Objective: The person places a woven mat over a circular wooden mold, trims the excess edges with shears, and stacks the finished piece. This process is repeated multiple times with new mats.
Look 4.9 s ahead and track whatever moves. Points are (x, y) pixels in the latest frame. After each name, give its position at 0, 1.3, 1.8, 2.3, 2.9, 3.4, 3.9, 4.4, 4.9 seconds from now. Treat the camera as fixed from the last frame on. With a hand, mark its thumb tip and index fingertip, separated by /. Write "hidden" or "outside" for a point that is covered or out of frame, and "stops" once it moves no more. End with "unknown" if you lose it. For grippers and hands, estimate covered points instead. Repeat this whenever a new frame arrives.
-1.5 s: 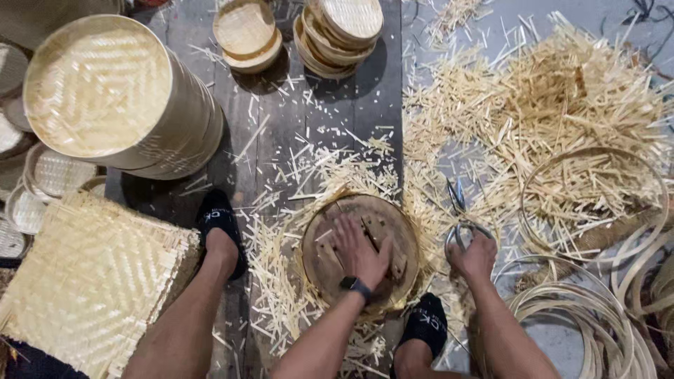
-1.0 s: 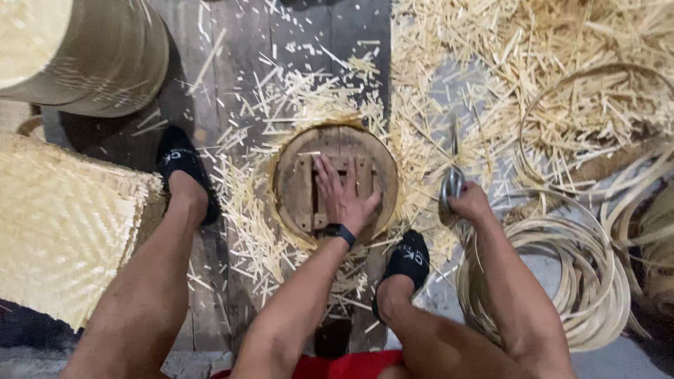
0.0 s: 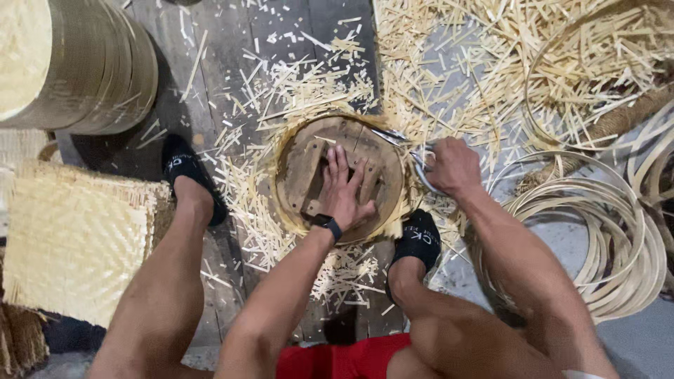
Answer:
metal shears: (413, 152) (399, 144) (411, 152) (413, 152) (381, 139) (395, 142) (402, 150) (407, 155) (406, 148)
round wooden mold: (339, 178) (333, 179) (335, 182) (335, 184) (331, 189) (331, 181) stops
round woven bamboo tray: (339, 177) (332, 178) (334, 181) (335, 183) (331, 188) (331, 180) stops
left hand: (372, 206)/(365, 158) (373, 199)/(340, 167) (363, 214)/(344, 173) (350, 230)/(349, 182) (377, 190)/(328, 155) (364, 210)/(345, 159) (347, 233)/(358, 179) (345, 224)/(352, 177) (373, 203)/(342, 168)
right hand: (427, 166)/(437, 155) (418, 158)/(430, 144) (423, 162)/(435, 152) (417, 154)/(435, 143) (399, 154)/(417, 141) (416, 151)/(427, 149) (418, 160)/(432, 158) (411, 170)/(436, 163) (420, 159)/(436, 155)

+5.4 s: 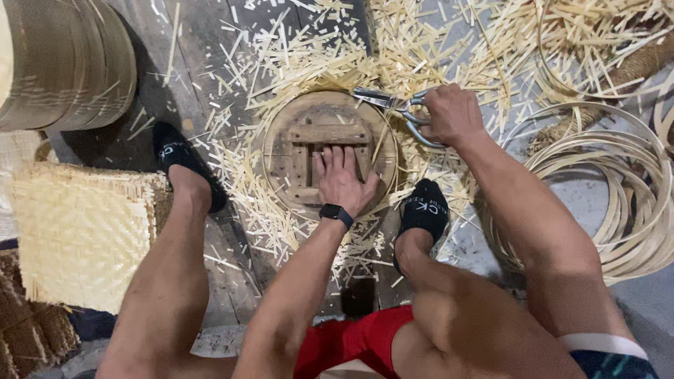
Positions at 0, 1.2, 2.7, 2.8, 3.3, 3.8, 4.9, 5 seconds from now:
metal shears: (402, 106) (406, 121) (464, 94) stops
round wooden mold: (330, 154) (333, 151) (336, 165) (335, 167) (334, 164) (342, 146) (348, 149) (382, 148)
round woven bamboo tray: (330, 154) (333, 151) (336, 164) (335, 165) (334, 163) (340, 147) (308, 141) (298, 133)
left hand: (372, 178)/(346, 149) (367, 186)/(355, 149) (357, 92)/(348, 95) (359, 98)/(347, 99) (299, 112)/(289, 123) (276, 145)/(274, 148) (282, 189)/(259, 159) (262, 171)/(250, 155)
right hand: (419, 121)/(433, 104) (420, 140)/(442, 127) (396, 151)/(404, 147) (392, 151)/(397, 152) (395, 167)/(399, 165) (405, 146)/(406, 143) (379, 131)/(351, 117) (437, 130)/(400, 112)

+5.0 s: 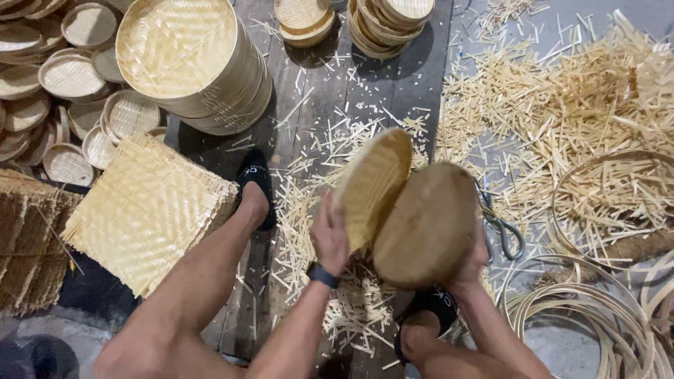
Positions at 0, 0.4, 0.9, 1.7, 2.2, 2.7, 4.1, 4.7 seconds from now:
round wooden mold: (427, 225) (403, 223) (390, 215) (370, 202) stops
round woven bamboo tray: (371, 189) (347, 181) (369, 202) (181, 44) (173, 44) (176, 46) (189, 70) hidden
square woven bamboo mat: (145, 213) (145, 213) (145, 213) (145, 213) (145, 213) (145, 213) (143, 209) (125, 186)
left hand: (335, 205)/(326, 192) (285, 145)/(283, 162) (411, 221)/(395, 196) (212, 90)/(221, 85) (198, 96)/(210, 83) (202, 98)/(210, 88) (174, 250)/(171, 248) (132, 223)/(128, 225)
right hand: (478, 221)/(451, 203) (448, 241)/(419, 231) (423, 273)/(422, 281) (424, 268)/(420, 272) (419, 269)/(419, 274) (419, 269)/(420, 275) (424, 268)/(425, 273) (435, 259)/(430, 268)

